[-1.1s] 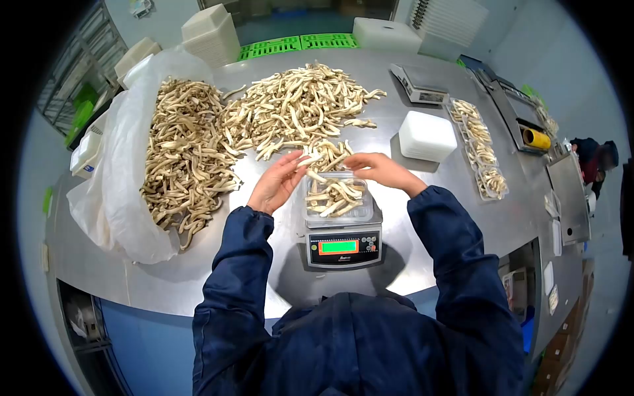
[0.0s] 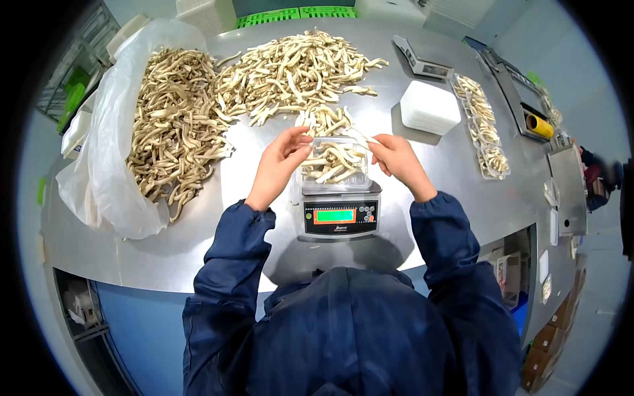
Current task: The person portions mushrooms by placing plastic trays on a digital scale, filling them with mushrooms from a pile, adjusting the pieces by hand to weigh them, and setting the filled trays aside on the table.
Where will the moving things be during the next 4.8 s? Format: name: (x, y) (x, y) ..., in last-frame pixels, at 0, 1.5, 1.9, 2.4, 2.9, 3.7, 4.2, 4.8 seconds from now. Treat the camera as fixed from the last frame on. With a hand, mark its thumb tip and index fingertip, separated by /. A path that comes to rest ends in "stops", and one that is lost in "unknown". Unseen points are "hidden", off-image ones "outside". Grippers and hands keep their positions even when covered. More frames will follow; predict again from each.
left hand: (309, 149)/(308, 130) (270, 163)/(268, 148) (315, 149)/(318, 129) (312, 153)/(322, 134) (322, 147)/(334, 131) (319, 186)/(317, 137) (315, 183)/(312, 141) (330, 182)/(318, 138)
right hand: (369, 146)/(365, 151) (345, 149)/(352, 142) (344, 154)/(350, 147) (347, 161)/(349, 153) (352, 162)/(356, 157) (355, 168)/(357, 163) (339, 178)/(341, 176) (378, 157)/(378, 155)

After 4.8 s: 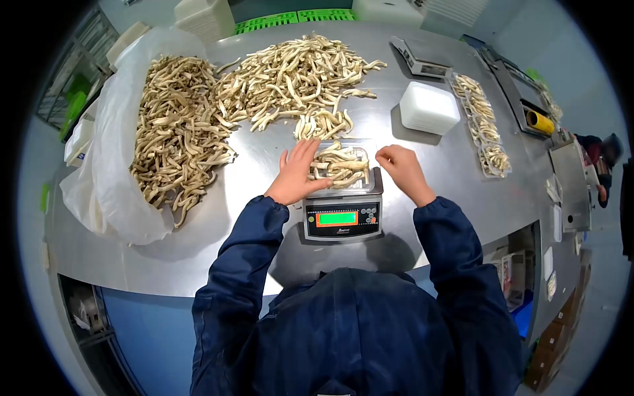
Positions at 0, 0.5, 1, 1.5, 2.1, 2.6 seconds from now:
left hand: (331, 185)/(318, 142) (339, 194)/(332, 143) (336, 192)/(327, 145) (326, 192)/(316, 141) (337, 267)/(338, 262) (345, 268)/(354, 259)
right hand: (378, 159)/(377, 158) (365, 167)/(364, 160) (376, 164)/(377, 160) (369, 169)/(367, 163) (370, 251)/(372, 248) (357, 259)/(359, 254)

